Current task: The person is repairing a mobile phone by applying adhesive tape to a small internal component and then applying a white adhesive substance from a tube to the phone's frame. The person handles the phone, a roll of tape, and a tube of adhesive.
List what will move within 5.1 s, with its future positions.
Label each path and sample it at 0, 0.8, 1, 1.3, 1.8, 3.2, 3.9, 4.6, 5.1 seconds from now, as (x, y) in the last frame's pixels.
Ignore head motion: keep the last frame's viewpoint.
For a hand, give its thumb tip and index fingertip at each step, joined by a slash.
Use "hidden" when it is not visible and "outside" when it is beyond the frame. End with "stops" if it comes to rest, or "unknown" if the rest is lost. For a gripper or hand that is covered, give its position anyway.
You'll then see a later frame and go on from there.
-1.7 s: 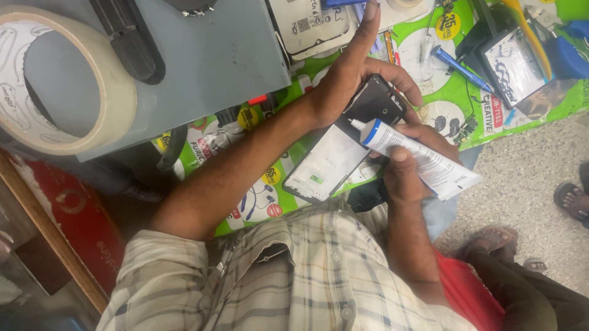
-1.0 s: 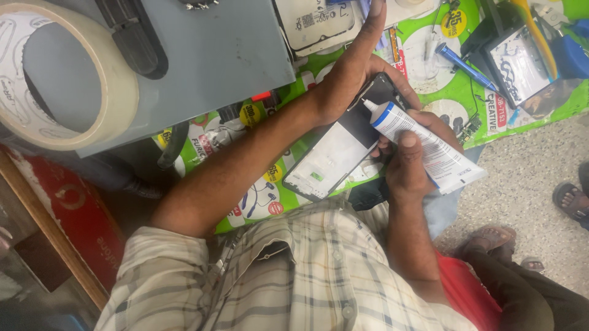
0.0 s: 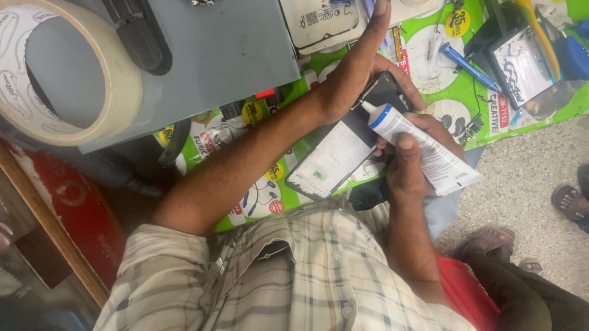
black and silver phone frame: (347, 136) (349, 136) (349, 136) (348, 136) (348, 136) (357, 133) (392, 115) (455, 61) (434, 85)
white adhesive tube with blue band: (422, 148) (422, 149) (421, 152) (418, 154) (413, 158) (448, 157) (472, 131) (490, 138) (493, 155)
left hand: (375, 9)/(416, 100) outside/(417, 99) (376, 1)/(416, 99) (376, 0)/(417, 100) (376, 1)/(416, 103) outside/(423, 102) outside/(453, 41) (392, 101)/(437, 81) (425, 52)/(446, 77)
right hand: (411, 139)/(406, 121) (408, 142)/(405, 119) (406, 143)/(406, 121) (401, 146)/(402, 124) (394, 147)/(397, 128) (458, 156)/(438, 127) (396, 132)/(477, 106) (465, 111)/(527, 117) (502, 149)/(510, 117)

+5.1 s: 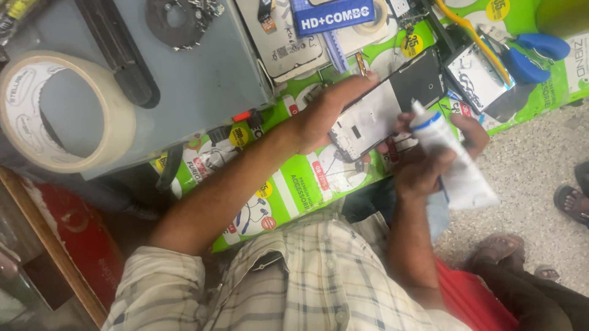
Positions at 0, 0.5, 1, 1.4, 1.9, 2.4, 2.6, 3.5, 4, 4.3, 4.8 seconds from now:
white adhesive tube with blue band: (451, 158) (434, 140) (431, 138) (429, 137) (429, 140) (420, 143) (420, 143) (416, 146) stops
left hand: (372, 80)/(401, 97) (346, 47)/(384, 85) (346, 44)/(393, 93) (344, 44)/(393, 96) (345, 45)/(398, 97) (343, 46)/(395, 90) (343, 48)/(393, 91) (343, 51)/(396, 97) (345, 50)/(397, 96) (347, 50)/(397, 104) (348, 46)/(399, 98)
right hand: (454, 152)/(461, 123) (417, 126)/(435, 116) (413, 120)/(427, 110) (412, 120)/(422, 111) (410, 122)/(419, 112) (401, 124)/(410, 118) (400, 124)/(409, 119) (398, 127)/(408, 121) (396, 127)/(407, 121) (395, 130)/(405, 124) (392, 132)/(405, 124)

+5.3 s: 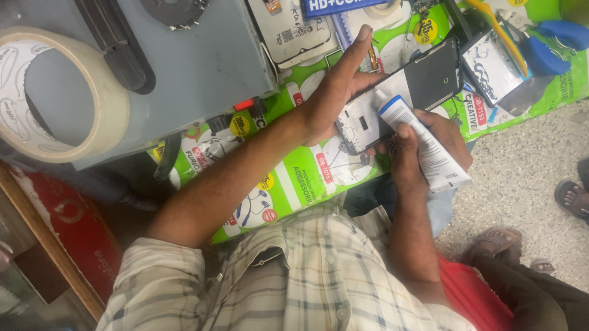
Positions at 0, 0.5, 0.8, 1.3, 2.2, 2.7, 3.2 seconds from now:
white adhesive tube with blue band: (421, 142) (415, 146) (417, 146) (410, 149) (405, 153) (402, 154) (392, 161)
right hand: (403, 124)/(414, 116) (395, 127)/(408, 121) (395, 129)/(410, 119) (389, 133)/(406, 120) (389, 136)/(398, 129) (384, 138)/(396, 129) (375, 140)/(393, 132)

